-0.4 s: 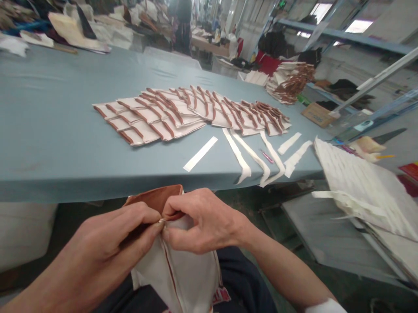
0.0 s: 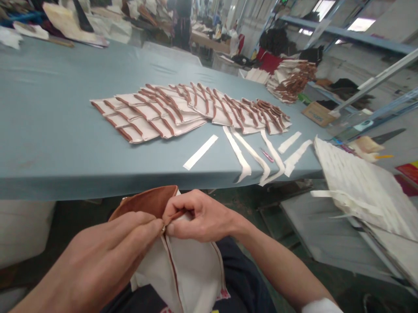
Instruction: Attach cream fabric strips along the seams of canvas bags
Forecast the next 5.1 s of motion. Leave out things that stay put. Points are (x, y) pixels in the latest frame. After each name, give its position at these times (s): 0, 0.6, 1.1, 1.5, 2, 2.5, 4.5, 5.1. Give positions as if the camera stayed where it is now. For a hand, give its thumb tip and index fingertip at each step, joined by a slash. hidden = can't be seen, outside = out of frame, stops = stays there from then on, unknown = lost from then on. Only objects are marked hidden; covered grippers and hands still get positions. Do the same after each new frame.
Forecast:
canvas bag with brown lining: (180, 259) (188, 264) (183, 269) (181, 273) (166, 257) (173, 248) (172, 263) (183, 252)
left hand: (141, 240)/(163, 236) (148, 245)/(159, 226) (153, 240)/(156, 240) (160, 244)/(136, 277) unknown
right hand: (163, 237)/(168, 232) (172, 239)/(174, 235) (176, 237)/(178, 247) (162, 262)/(178, 254) (168, 232)/(189, 226) (183, 252)/(198, 226) (169, 230)/(179, 230) (171, 229)/(180, 225)

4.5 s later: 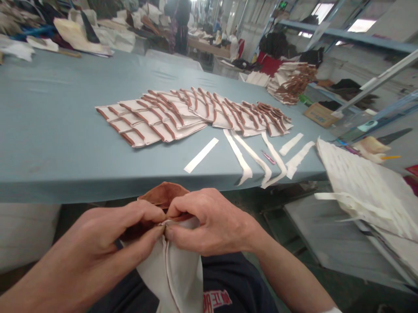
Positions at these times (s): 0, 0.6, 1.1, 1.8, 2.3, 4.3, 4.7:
canvas bag with brown lining: (171, 265) (182, 255) (181, 258) (164, 263) (165, 267) (166, 231) (172, 225)
left hand: (157, 232)/(159, 237) (147, 231)/(182, 229) (159, 237)/(169, 226) (159, 228)/(150, 244) (152, 237)/(150, 255) (155, 216)/(143, 234) unknown
right hand: (168, 233)/(178, 232) (170, 232)/(179, 228) (178, 228)/(181, 231) (179, 227)/(174, 236) (171, 238)/(176, 245) (164, 179)/(173, 190) (195, 178)/(197, 174)

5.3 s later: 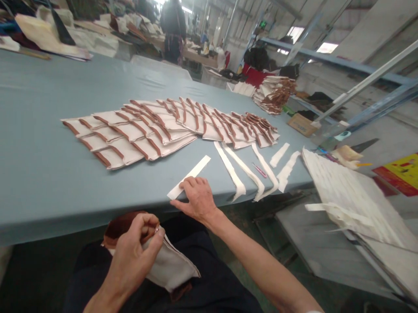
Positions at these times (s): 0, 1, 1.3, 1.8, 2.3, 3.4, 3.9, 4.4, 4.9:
canvas bag with brown lining: (165, 261) (171, 241) (173, 244) (175, 242) (166, 255) (173, 250) (174, 250) (185, 294) (180, 295)
cream fabric strip: (191, 175) (191, 175) (191, 175) (190, 176) (191, 173) (207, 159) (220, 147) (170, 234) (174, 244)
left hand: (161, 226)/(157, 226) (174, 206)/(171, 201) (175, 207)/(174, 198) (171, 203)/(167, 191) (173, 206)/(175, 189) (173, 205)/(172, 188) (173, 206)/(168, 192) (197, 253)/(194, 221) (162, 236)/(177, 224)
right hand: (171, 202)/(180, 191) (180, 193)/(178, 195) (175, 198)/(177, 197) (182, 189)/(181, 193) (199, 162)/(199, 168) unknown

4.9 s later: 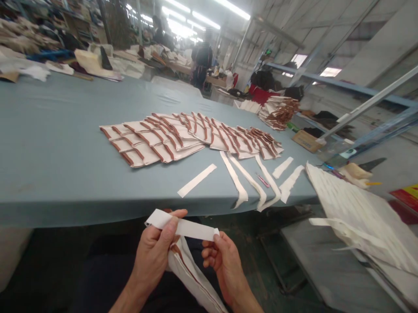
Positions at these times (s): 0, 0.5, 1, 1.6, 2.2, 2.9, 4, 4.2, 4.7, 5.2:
canvas bag with brown lining: (186, 270) (191, 287) (169, 264) (154, 268) (153, 268) (152, 271) (138, 254) (128, 259) (118, 262) (157, 282)
cream fabric strip: (184, 227) (168, 239) (189, 220) (173, 251) (167, 252) (167, 248) (166, 246) (170, 249) (168, 264) (178, 279)
left hand: (175, 217)/(185, 216) (196, 245)/(203, 245) (150, 232)/(147, 272) (145, 271)/(131, 296) (158, 244)/(160, 253) (159, 241)/(163, 253) (157, 251)/(158, 259) (156, 249)/(162, 249) (162, 249)/(166, 244) (166, 249)/(170, 242)
right hand: (214, 231)/(209, 241) (170, 245)/(169, 241) (189, 214)/(192, 229) (172, 248)/(177, 263) (169, 249)/(181, 262) (166, 246)/(178, 257) (158, 248)/(171, 256) (161, 243)/(171, 252) (164, 240)/(170, 252) (167, 240)/(165, 224)

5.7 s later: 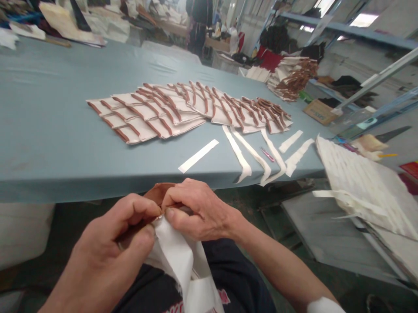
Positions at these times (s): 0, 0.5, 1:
canvas bag with brown lining: (167, 252) (183, 253) (185, 259)
cream fabric strip: (176, 254) (174, 263) (174, 265)
left hand: (149, 225)/(154, 224) (154, 234)/(165, 234) unknown
right hand: (168, 214)/(171, 220) (166, 221)/(174, 227) (174, 222)/(177, 232)

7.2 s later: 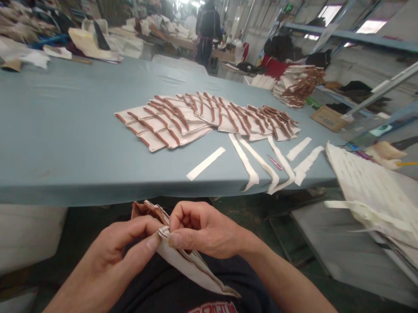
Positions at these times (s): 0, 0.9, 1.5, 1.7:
folded canvas bag with brown trim: (183, 255) (186, 255) (167, 228) (167, 235)
left hand: (163, 232)/(161, 256) (169, 236)/(169, 249) (162, 217)/(166, 234) (163, 214)/(166, 233)
right hand: (156, 261)/(175, 236) (157, 253)/(179, 237) (167, 229)/(174, 226) (162, 228)/(173, 227)

